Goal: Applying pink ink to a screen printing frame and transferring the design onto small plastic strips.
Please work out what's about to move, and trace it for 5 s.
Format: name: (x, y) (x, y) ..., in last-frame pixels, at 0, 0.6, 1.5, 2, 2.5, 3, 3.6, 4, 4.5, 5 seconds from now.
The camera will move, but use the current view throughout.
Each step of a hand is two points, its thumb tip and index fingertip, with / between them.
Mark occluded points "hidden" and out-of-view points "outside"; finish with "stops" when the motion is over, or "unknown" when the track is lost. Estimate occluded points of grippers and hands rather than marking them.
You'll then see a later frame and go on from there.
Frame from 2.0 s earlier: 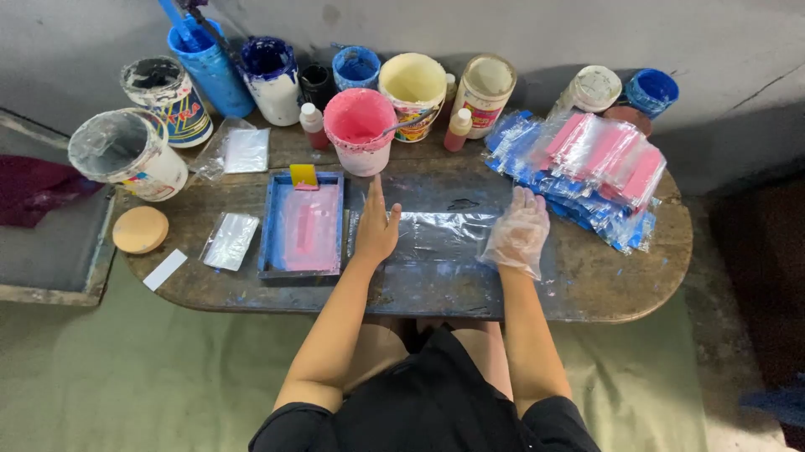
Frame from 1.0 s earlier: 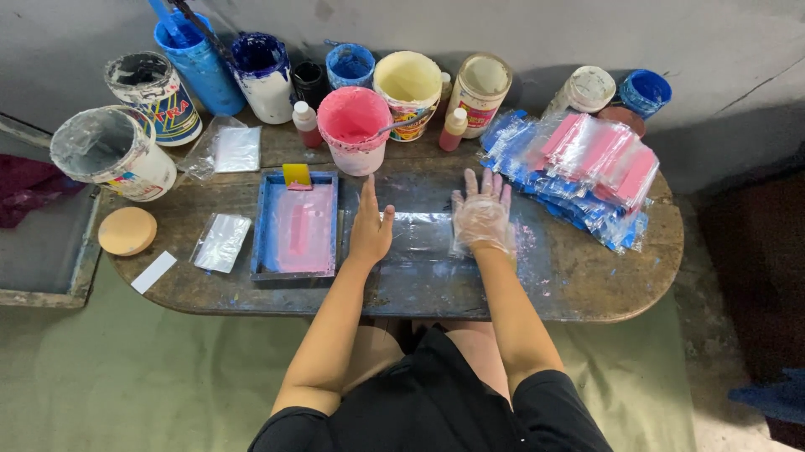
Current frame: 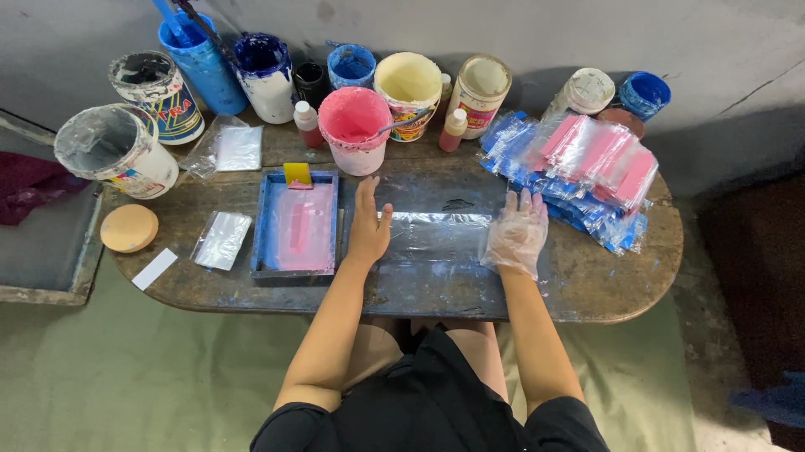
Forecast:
blue screen printing frame with pink ink: (297, 223) (297, 223) (297, 223) (294, 227) (306, 224) (388, 242) (489, 241) stops
small yellow squeegee: (297, 173) (297, 173) (297, 173) (297, 173) (298, 178) (380, 188) (485, 192) stops
left hand: (389, 202)/(377, 179) (389, 200)/(379, 178) (272, 258)/(264, 242) (249, 273)/(252, 271) (267, 270)/(260, 257) (352, 293)/(348, 271) (453, 283)/(448, 262) (457, 289)/(451, 269) (458, 292)/(452, 266) (443, 289)/(444, 254)
right hand: (501, 216)/(510, 194) (490, 216)/(498, 198) (404, 240)/(395, 232) (336, 262)/(340, 257) (347, 246)/(354, 233) (430, 268)/(435, 251) (528, 281)/(526, 262) (531, 285)/(529, 262) (530, 284)/(530, 261) (544, 278)/(546, 262)

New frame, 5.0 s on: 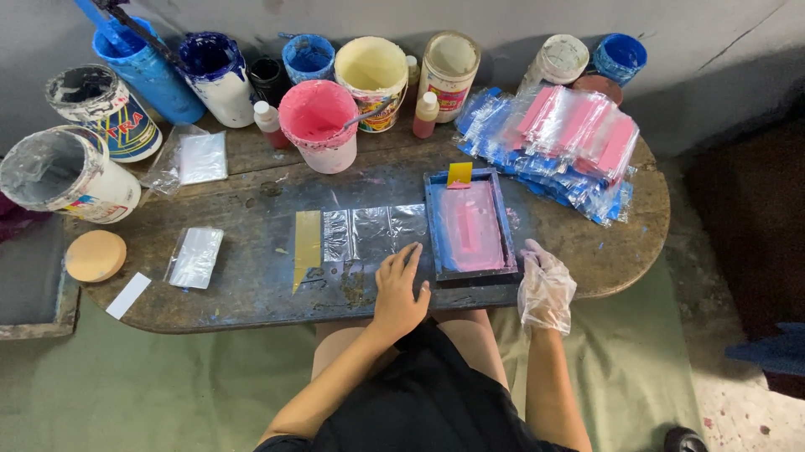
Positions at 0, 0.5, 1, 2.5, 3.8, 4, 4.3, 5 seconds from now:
small yellow squeegee: (459, 175) (459, 175) (459, 175) (467, 212) (466, 206) (470, 203) (476, 195) (476, 196)
left hand: (425, 282)/(422, 245) (436, 281)/(432, 257) (436, 281)/(431, 253) (447, 258)/(433, 199) stops
right hand: (528, 258)/(529, 241) (511, 257)/(513, 242) (523, 254)/(522, 243) (472, 217)/(479, 206) (468, 218)/(475, 207) (477, 210)/(480, 204) (483, 203)/(485, 196) (476, 202)/(481, 201)

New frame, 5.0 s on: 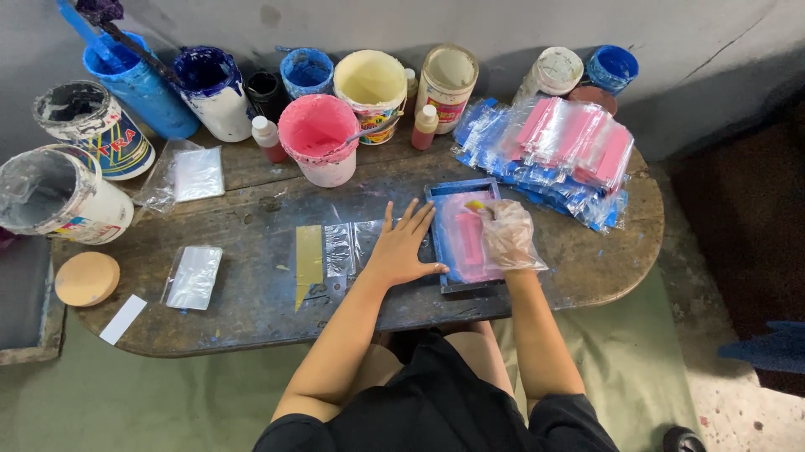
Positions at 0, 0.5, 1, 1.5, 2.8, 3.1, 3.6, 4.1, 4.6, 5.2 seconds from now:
small yellow squeegee: (475, 207) (483, 204) (462, 217) (461, 236) (467, 195) (474, 205) (477, 255) (473, 201) (460, 220) (469, 271)
right hand: (475, 212)/(479, 211) (478, 209)/(488, 215) (471, 221)/(478, 218) (478, 236)/(482, 220) (468, 196)/(462, 193) (488, 207)/(486, 205) (479, 263)/(479, 262) (470, 203)/(476, 202) (474, 215)/(476, 213) (486, 271)/(482, 270)

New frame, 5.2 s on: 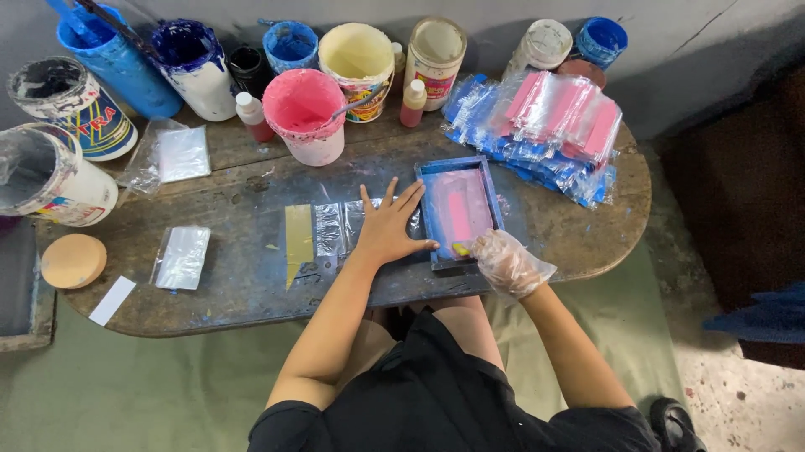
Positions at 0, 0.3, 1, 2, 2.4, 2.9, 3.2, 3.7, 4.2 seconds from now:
blue screen printing frame with pink ink: (460, 211) (460, 211) (460, 211) (464, 211) (464, 212) (468, 210) (483, 208) (509, 207) (460, 210)
small yellow squeegee: (462, 250) (478, 222) (457, 167) (457, 165) (457, 165) (464, 161) (480, 163) (509, 160) (455, 160)
left hand: (439, 245)/(424, 187) (441, 246)/(426, 189) (441, 245)/(427, 187) (413, 213)/(421, 183) (419, 218)/(420, 183) (424, 220)/(419, 181) (423, 223)/(421, 182) (420, 221)/(421, 207) (403, 229)/(402, 202)
right hand: (478, 249)/(475, 249) (476, 211)/(463, 213) (458, 161)/(459, 156) (462, 271)/(465, 254) (462, 270)/(464, 253) (468, 267)/(472, 255) (479, 264)/(488, 256) (507, 262)/(513, 253) (461, 270)/(465, 257)

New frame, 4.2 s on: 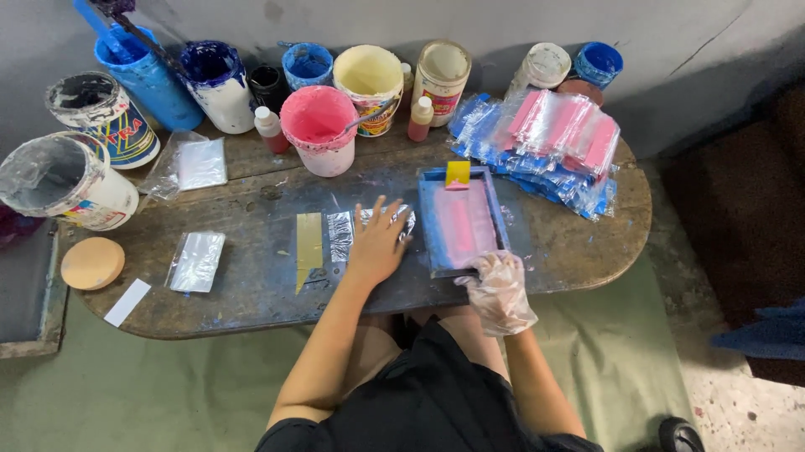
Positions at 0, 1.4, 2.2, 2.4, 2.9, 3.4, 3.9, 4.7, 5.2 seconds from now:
blue screen printing frame with pink ink: (463, 221) (421, 223) stops
small yellow squeegee: (458, 173) (415, 177) stops
left hand: (408, 238)/(407, 212) (352, 246)/(344, 221) (355, 246)/(343, 220) (355, 246)/(343, 221) (362, 249)/(352, 222) (404, 279)/(404, 270) stops
right hand: (464, 279)/(468, 266) (424, 274)/(425, 266) (415, 286)/(424, 257) (436, 271)/(439, 250) (489, 238)/(493, 231) (475, 241)/(473, 240) (480, 240)/(478, 239) (477, 238)/(479, 240) (502, 229)/(497, 227)

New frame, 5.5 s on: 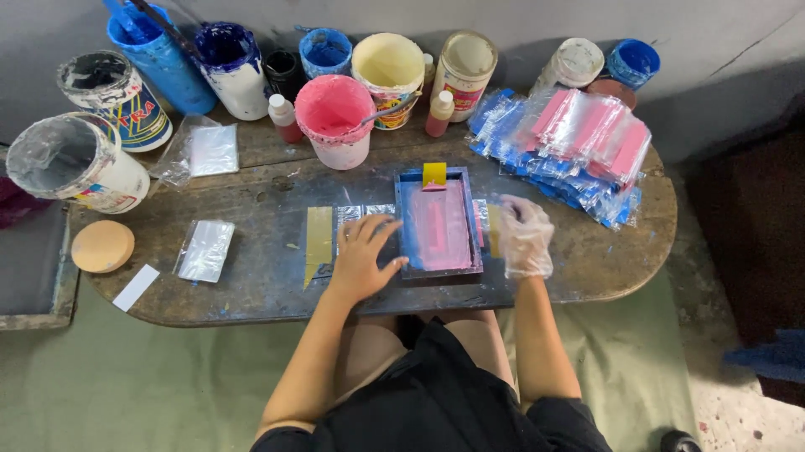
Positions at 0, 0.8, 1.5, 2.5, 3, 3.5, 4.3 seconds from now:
small yellow squeegee: (434, 175) (431, 191) (442, 197) (433, 212) (433, 244) (434, 211) (445, 233)
left hand: (407, 261)/(401, 224) (409, 245)/(400, 204) (410, 253)/(398, 205) stops
right hand: (503, 208)/(498, 201) (436, 195)/(438, 190) (436, 203)/(443, 199) (451, 207)/(447, 197) (454, 252)/(447, 240) (442, 214)/(446, 214) (460, 225)/(465, 218)

